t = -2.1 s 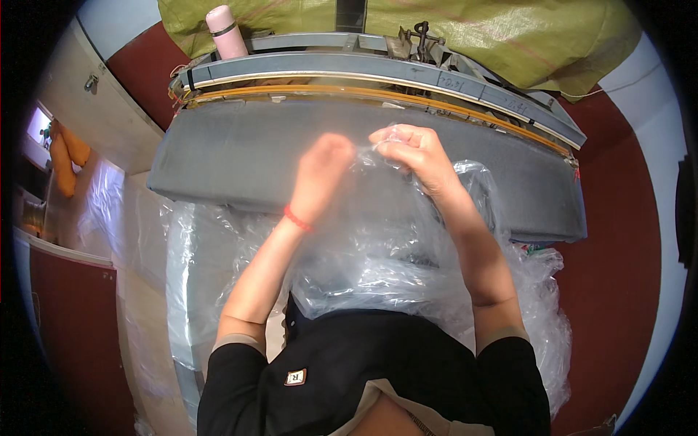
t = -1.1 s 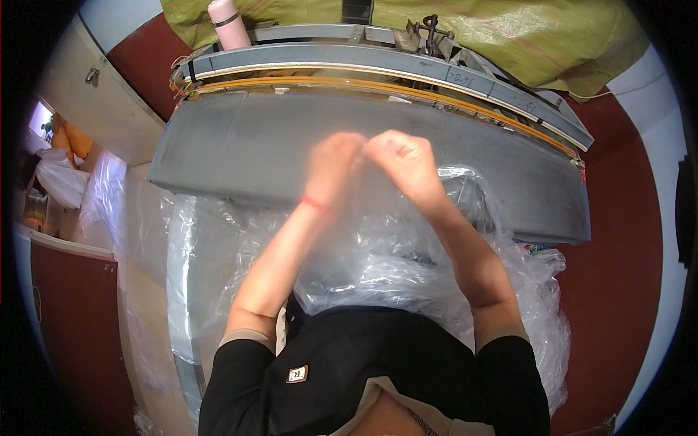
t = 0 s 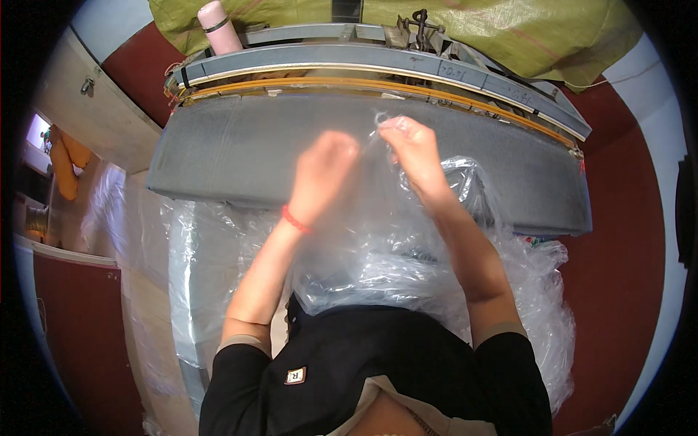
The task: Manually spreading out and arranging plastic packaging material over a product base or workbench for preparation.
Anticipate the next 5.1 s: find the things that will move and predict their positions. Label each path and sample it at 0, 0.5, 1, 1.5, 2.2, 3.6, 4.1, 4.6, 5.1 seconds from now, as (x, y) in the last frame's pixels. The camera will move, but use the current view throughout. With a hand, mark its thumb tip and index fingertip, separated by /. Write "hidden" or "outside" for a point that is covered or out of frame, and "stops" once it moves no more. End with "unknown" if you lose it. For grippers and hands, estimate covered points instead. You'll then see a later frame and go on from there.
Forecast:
clear plastic sheet: (387, 234) (394, 228) (411, 229) (379, 256) (403, 249) (346, 232) (355, 256) (445, 243) (429, 211)
left hand: (355, 152)/(355, 145) (344, 191)/(344, 190) (231, 232)/(228, 231) (115, 261)/(108, 245) (264, 203)/(273, 202) (84, 265)/(85, 266) (74, 294)/(70, 291) (412, 153)/(398, 100) (235, 118)/(241, 112)
right hand: (384, 129)/(380, 132) (453, 103)/(451, 102) (576, 113)/(573, 108) (620, 165)/(617, 176) (556, 103)/(569, 86) (580, 126)/(581, 127) (596, 157)/(597, 165) (364, 86)/(370, 54) (566, 155)/(574, 152)

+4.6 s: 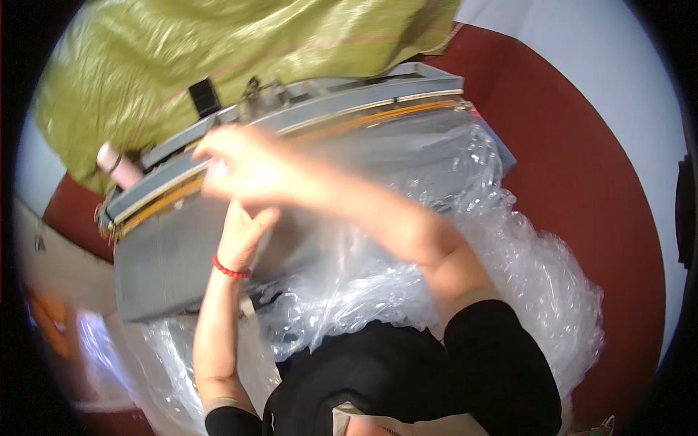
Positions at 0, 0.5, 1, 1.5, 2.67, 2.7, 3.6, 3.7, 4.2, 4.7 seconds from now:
clear plastic sheet: (365, 262) (347, 239) (341, 239) (329, 252) (274, 271) (287, 274) (366, 231) (386, 228) (395, 221) (388, 216)
left hand: (272, 213)/(256, 171) (155, 241)/(157, 234) (131, 261)/(135, 261) (128, 260)/(133, 264) (100, 278)/(88, 273) (127, 280)/(111, 273) (173, 216)/(174, 204) (219, 218)/(220, 195) (456, 285)/(457, 246) (404, 202)/(408, 205)
right hand: (210, 186)/(207, 156) (445, 118)/(455, 110) (438, 136)/(444, 132) (392, 154)/(391, 146) (495, 127)/(500, 131) (492, 130)/(497, 134) (517, 150)/(519, 146) (522, 186)/(521, 179) (508, 199)/(504, 204) (452, 162)/(447, 157)

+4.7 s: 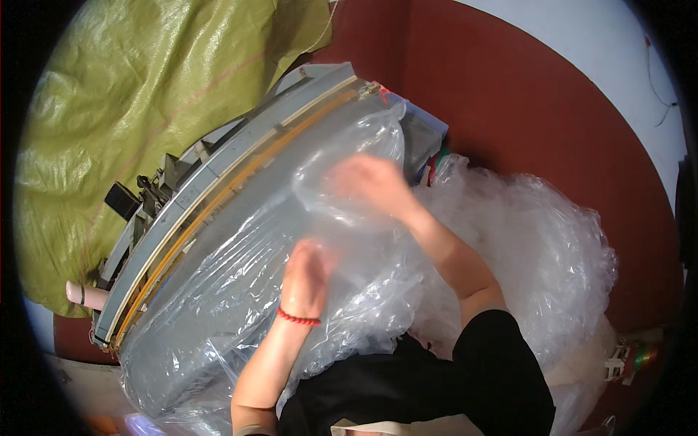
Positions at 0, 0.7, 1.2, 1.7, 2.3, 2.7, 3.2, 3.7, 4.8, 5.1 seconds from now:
clear plastic sheet: (316, 251) (304, 252) (302, 275) (306, 292) (290, 290) (282, 328) (284, 316) (268, 309) (213, 365) (240, 338)
left hand: (312, 244)/(317, 246) (333, 308)/(333, 307) (317, 180)/(317, 174) (311, 199)/(315, 193) (351, 259)/(358, 248) outside (153, 416)/(146, 404) (209, 388)/(213, 382) (93, 399)/(87, 396) (162, 380)/(150, 375)
right hand: (347, 179)/(341, 174) (382, 128)/(380, 127) (348, 153)/(339, 142) (317, 171)/(316, 175) (324, 116)/(325, 122) (411, 96)/(416, 99) (400, 109)/(407, 109) (392, 111)/(398, 110) (407, 108)/(414, 108) (424, 107)/(431, 108)

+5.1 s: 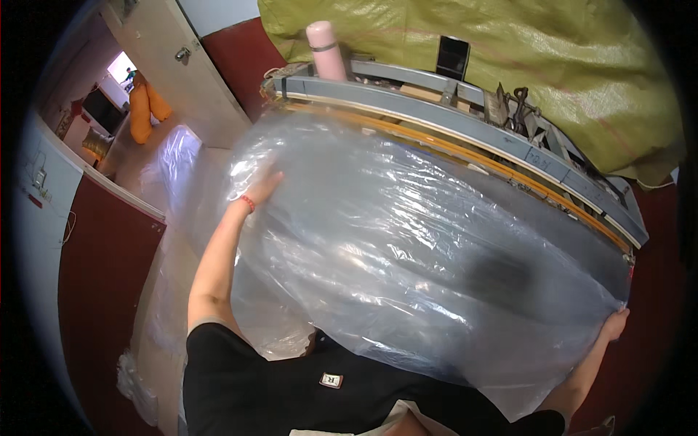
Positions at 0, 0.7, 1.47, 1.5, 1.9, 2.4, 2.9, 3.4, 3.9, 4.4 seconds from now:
clear plastic sheet: (393, 251) (393, 260) (421, 266) (423, 266) (466, 276) (473, 255) (483, 245) (489, 246) (497, 247) (482, 248)
left hand: (282, 175)/(276, 157) (325, 186)/(322, 166) (369, 165)/(371, 143) (368, 165)/(371, 145) (346, 135)/(344, 136) (308, 111)/(309, 115) (310, 108)/(304, 114) (310, 108)/(311, 112) (308, 117)/(309, 116) (307, 110)/(307, 113)
right hand: (624, 308)/(624, 313) (623, 306)/(624, 308) (641, 331)/(641, 325) (642, 331)/(641, 325) (638, 305)/(639, 300) (610, 233)/(607, 238) (614, 237)/(613, 244) (621, 244)/(618, 244) (622, 245)/(624, 249) (611, 233)/(616, 237)

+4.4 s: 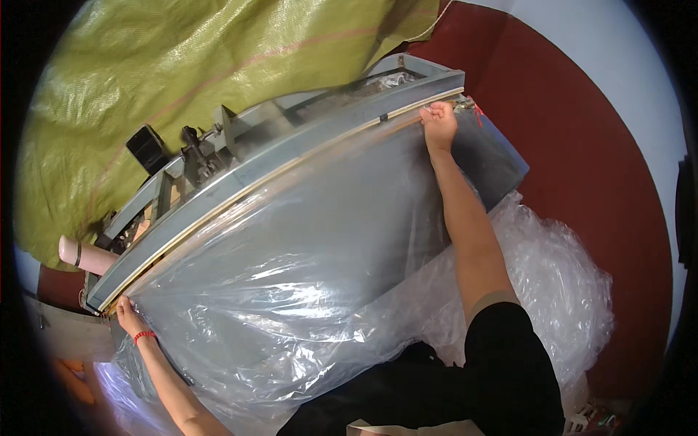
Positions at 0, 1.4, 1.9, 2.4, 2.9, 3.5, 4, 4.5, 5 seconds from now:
clear plastic sheet: (311, 267) (323, 266) (324, 337) (318, 327) (321, 301) (321, 292) (303, 339) (322, 371) (314, 378)
left hand: (122, 296)/(125, 298) (122, 340)/(110, 331) (284, 261)/(276, 231) (250, 275)/(246, 249) (236, 219)/(239, 225) (234, 211)/(229, 220) (202, 363)/(191, 336) (252, 399)/(224, 371) (269, 384)/(263, 377)
right hand: (421, 110)/(430, 106) (465, 131)/(471, 104) (319, 251)/(298, 198) (329, 226)/(321, 229) (287, 187)/(295, 200) (282, 187)/(297, 194) (408, 123)/(405, 119) (496, 142)/(503, 123) (320, 373)/(313, 363)

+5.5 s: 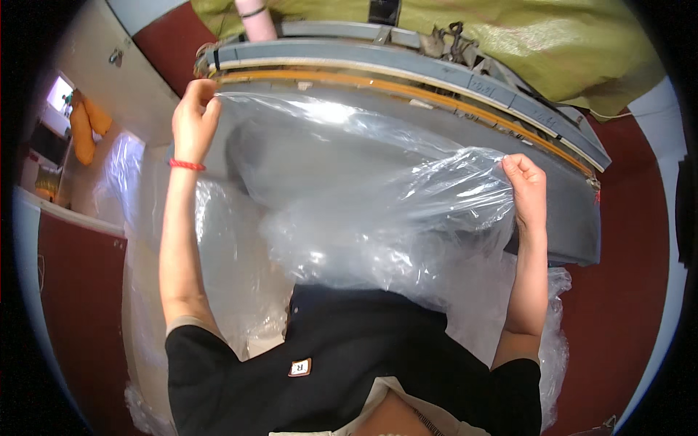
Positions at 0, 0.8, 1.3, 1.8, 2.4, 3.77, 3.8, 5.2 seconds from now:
clear plastic sheet: (365, 202) (417, 220) (399, 203) (409, 202) (420, 202) (428, 210) (429, 211) (409, 177)
left hand: (214, 100)/(219, 92) (377, 244)/(377, 228) (261, 97)/(256, 96) (341, 126)/(341, 105) (340, 140)/(342, 118) (380, 108)/(377, 106) (380, 108)/(377, 107) (316, 78)/(311, 83)
right hand: (505, 160)/(501, 166) (538, 187)/(538, 189) (538, 188)/(537, 191) unknown

